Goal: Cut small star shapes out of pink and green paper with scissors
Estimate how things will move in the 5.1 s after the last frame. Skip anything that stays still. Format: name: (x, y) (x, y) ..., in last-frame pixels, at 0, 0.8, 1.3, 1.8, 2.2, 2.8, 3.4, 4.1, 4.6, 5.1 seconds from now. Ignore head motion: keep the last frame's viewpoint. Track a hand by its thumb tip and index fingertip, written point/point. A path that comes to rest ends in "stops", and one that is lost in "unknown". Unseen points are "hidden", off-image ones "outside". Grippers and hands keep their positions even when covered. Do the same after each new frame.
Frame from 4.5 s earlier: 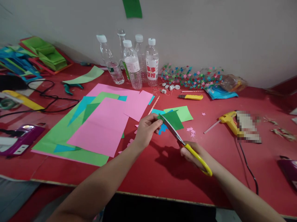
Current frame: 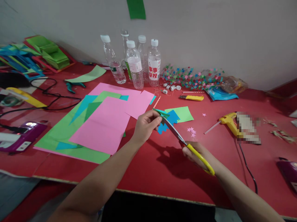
yellow-handled scissors: (187, 144) (187, 143) (186, 143) (185, 143) (184, 144) (184, 143) (208, 129) (226, 122) (226, 122) (201, 128)
dark green paper piece: (163, 115) (165, 118) (166, 121) (163, 120) (164, 123) (164, 125) (184, 134) (202, 120) (202, 120) (182, 131)
left hand: (161, 118)/(159, 121) (163, 119)/(162, 124) (163, 119)/(161, 125) (163, 119)/(163, 123) (164, 119)/(162, 125) (164, 119)/(162, 125) (174, 125)/(171, 130) (191, 129)/(192, 128) (194, 133)/(193, 124) (185, 132)/(183, 128)
right hand: (180, 148)/(189, 156) (181, 146)/(187, 154) (180, 147)/(186, 154) (179, 146)/(185, 156) (176, 147)/(184, 155) (176, 145)/(185, 154) (192, 135)/(196, 137) (210, 125)/(215, 129) (210, 125)/(216, 130) (189, 132)/(194, 138)

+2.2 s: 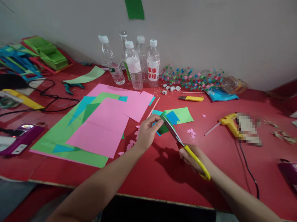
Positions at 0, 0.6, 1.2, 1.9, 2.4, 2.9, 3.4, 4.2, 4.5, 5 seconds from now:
yellow-handled scissors: (184, 146) (184, 145) (208, 130) (226, 124) (227, 124) (201, 130) (194, 125) (190, 130) (190, 131) (190, 143)
dark green paper piece: (163, 125) (163, 127) (184, 136) (202, 121) (202, 122) (182, 133) (172, 128) (168, 123) (162, 119) (158, 117)
small green paper star: hidden hidden (174, 127) hidden hidden hidden hidden hidden hidden (189, 132)
left hand: (163, 120)/(161, 127) (163, 120)/(162, 127) (173, 127)/(171, 132) (191, 130)/(192, 129) (194, 134)/(192, 125) (185, 134)/(183, 130) (175, 129)/(172, 125) (171, 130)/(170, 135) (166, 125)/(162, 133) (162, 122)/(160, 130)
right hand: (176, 149)/(184, 158) (176, 148)/(184, 156) (192, 137)/(196, 139) (210, 127)/(215, 131) (210, 127)/(216, 132) (189, 134)/(194, 140) (184, 130)/(192, 143) (179, 133)/(187, 140) (181, 135)/(190, 141) (182, 152)/(192, 151)

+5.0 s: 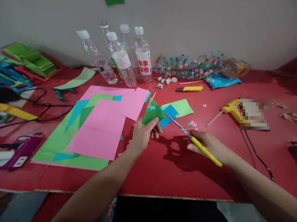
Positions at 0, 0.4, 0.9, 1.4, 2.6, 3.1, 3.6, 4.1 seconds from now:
yellow-handled scissors: (191, 137) (189, 139) (189, 141) (190, 142) (189, 141) (190, 141) (189, 143) (187, 141)
dark green paper piece: (153, 113) (155, 115) (155, 116) (155, 117) (154, 117) (156, 120) (155, 120) (159, 122)
left hand: (158, 118)/(158, 126) (161, 119)/(163, 126) (162, 120)/(163, 130) (162, 121)/(163, 132) (160, 121)/(162, 130) (157, 118)/(158, 121) (156, 118)/(157, 122) (160, 120)/(162, 123)
right hand: (183, 146)/(194, 145) (182, 148)/(192, 149) (181, 148)/(192, 151) (181, 147)/(194, 151) (181, 147)/(194, 150) (183, 148)/(192, 153) (182, 149)/(193, 153) (182, 146)/(186, 155)

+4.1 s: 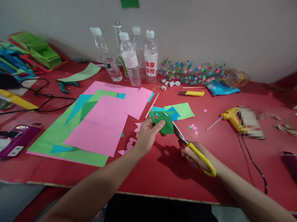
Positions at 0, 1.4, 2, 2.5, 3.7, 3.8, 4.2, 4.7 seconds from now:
dark green paper piece: (162, 122) (161, 121) (159, 110) (156, 110) stops
left hand: (164, 120)/(165, 123) (162, 119)/(162, 122) (160, 117)/(158, 116) (159, 115)/(158, 120) (161, 118)/(159, 126) stops
right hand: (183, 147)/(186, 156) (181, 149)/(192, 155) (180, 147)/(191, 152) (179, 148)/(190, 153) (181, 151)/(191, 156) stops

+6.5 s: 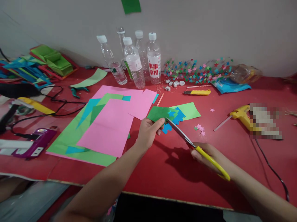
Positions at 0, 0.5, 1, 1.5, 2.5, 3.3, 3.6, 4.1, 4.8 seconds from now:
dark green paper piece: (161, 115) (161, 115) (160, 115) (160, 115) (160, 116) (161, 109) (163, 111) (166, 112) (166, 112)
left hand: (164, 119)/(162, 129) (164, 120)/(163, 127) (167, 119)/(168, 128) (167, 118)/(168, 129) (167, 119)/(167, 128) (163, 116)/(162, 120) (164, 117)/(164, 121) stops
right hand: (189, 151)/(199, 159) (189, 151)/(197, 159) (186, 150)/(192, 159) (182, 146)/(186, 159) (186, 149)/(194, 158) (187, 149)/(196, 157) (188, 150)/(195, 157) (189, 153)/(199, 160) (191, 151)/(200, 159)

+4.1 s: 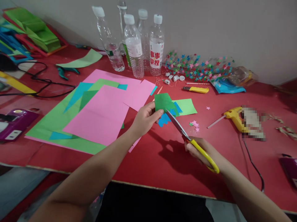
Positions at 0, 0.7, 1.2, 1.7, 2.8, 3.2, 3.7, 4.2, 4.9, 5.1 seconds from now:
right hand: (183, 145)/(192, 153) (185, 144)/(193, 152) (186, 144)/(193, 153) (186, 145)/(194, 152) (183, 147)/(193, 152) (183, 144)/(193, 151) (184, 144)/(192, 151) (184, 145)/(191, 154) (180, 143)/(185, 155) (180, 143)/(186, 155)

